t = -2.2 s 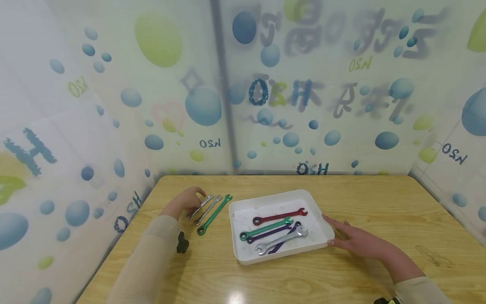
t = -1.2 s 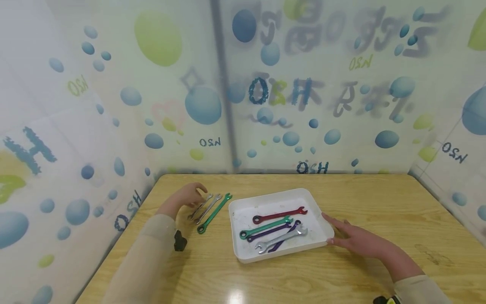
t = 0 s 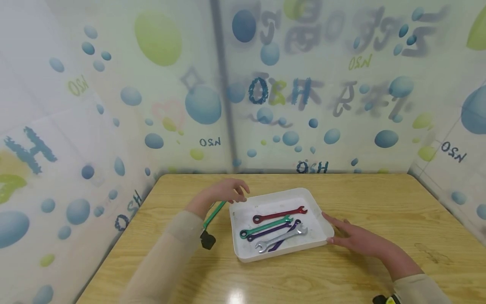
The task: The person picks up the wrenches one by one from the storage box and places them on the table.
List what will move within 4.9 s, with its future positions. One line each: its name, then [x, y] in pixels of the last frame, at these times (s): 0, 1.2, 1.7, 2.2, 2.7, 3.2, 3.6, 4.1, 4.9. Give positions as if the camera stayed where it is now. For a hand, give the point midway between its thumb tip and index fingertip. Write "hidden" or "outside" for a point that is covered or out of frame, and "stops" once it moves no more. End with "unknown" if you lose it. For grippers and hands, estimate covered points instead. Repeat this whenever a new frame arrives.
green ratchet wrench: [267, 226] [267, 226] [267, 226] [267, 226] [267, 226] [267, 226] [267, 227] [267, 226] [270, 217]
left hand: [243, 197] [273, 202] [276, 212] [274, 220] [273, 224] [272, 225] [270, 227] [270, 228] [274, 215]

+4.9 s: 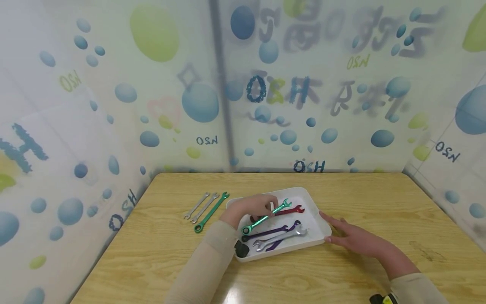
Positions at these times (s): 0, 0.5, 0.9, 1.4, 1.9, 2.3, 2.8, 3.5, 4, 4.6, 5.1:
green ratchet wrench: [267, 216] [269, 208] [266, 204] [251, 200] [237, 202] [220, 203] [202, 202] [189, 199] stops
left hand: [272, 214] [272, 204] [270, 199] [254, 194] [240, 194] [222, 195] [203, 196] [187, 197] [186, 198] stops

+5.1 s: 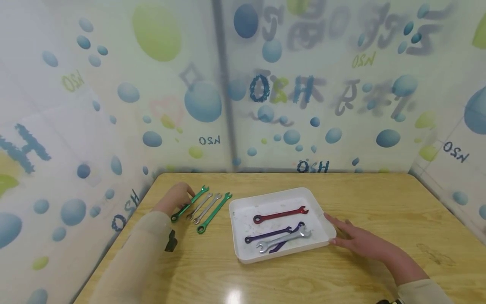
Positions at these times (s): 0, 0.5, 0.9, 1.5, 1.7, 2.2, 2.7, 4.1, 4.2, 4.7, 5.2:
left hand: [187, 201] [187, 199] [194, 196] [215, 190] [226, 189] [249, 188] [266, 190] [278, 211] [277, 212] [275, 215] [276, 217]

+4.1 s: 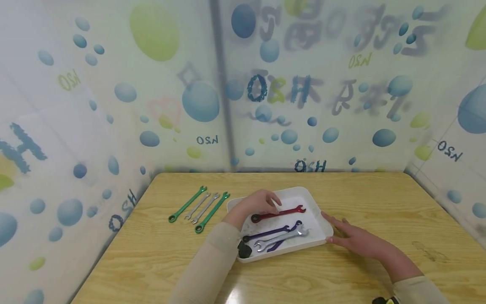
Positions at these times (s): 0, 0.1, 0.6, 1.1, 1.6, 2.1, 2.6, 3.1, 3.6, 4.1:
red ratchet wrench: [279, 213] [279, 213] [279, 213] [279, 214] [280, 215] [280, 216] [279, 208] [276, 200] [268, 202] [251, 206]
left hand: [276, 210] [275, 212] [273, 214] [274, 216] [273, 218] [272, 218] [273, 212] [270, 204] [263, 205] [245, 209]

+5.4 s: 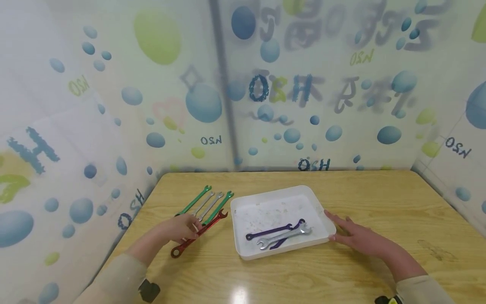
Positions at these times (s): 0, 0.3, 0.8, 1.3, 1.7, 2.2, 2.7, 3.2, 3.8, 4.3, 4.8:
red ratchet wrench: [200, 232] [194, 239] [185, 248] [178, 254] stops
left hand: [196, 235] [188, 242] [178, 251] [172, 257] [170, 259] [170, 261] [170, 261] [173, 253] [207, 229] [235, 221] [257, 224]

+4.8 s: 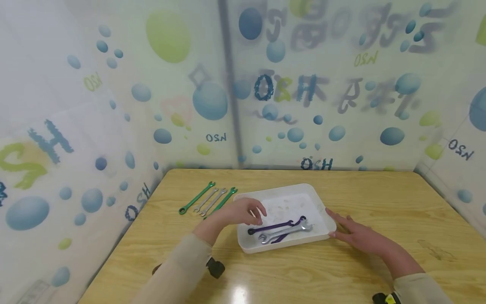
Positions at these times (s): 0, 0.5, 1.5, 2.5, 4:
purple ratchet wrench: [271, 227] [271, 227] [272, 227] [268, 222] [222, 215]
left hand: [259, 220] [266, 225] [267, 229] [264, 224] [218, 217]

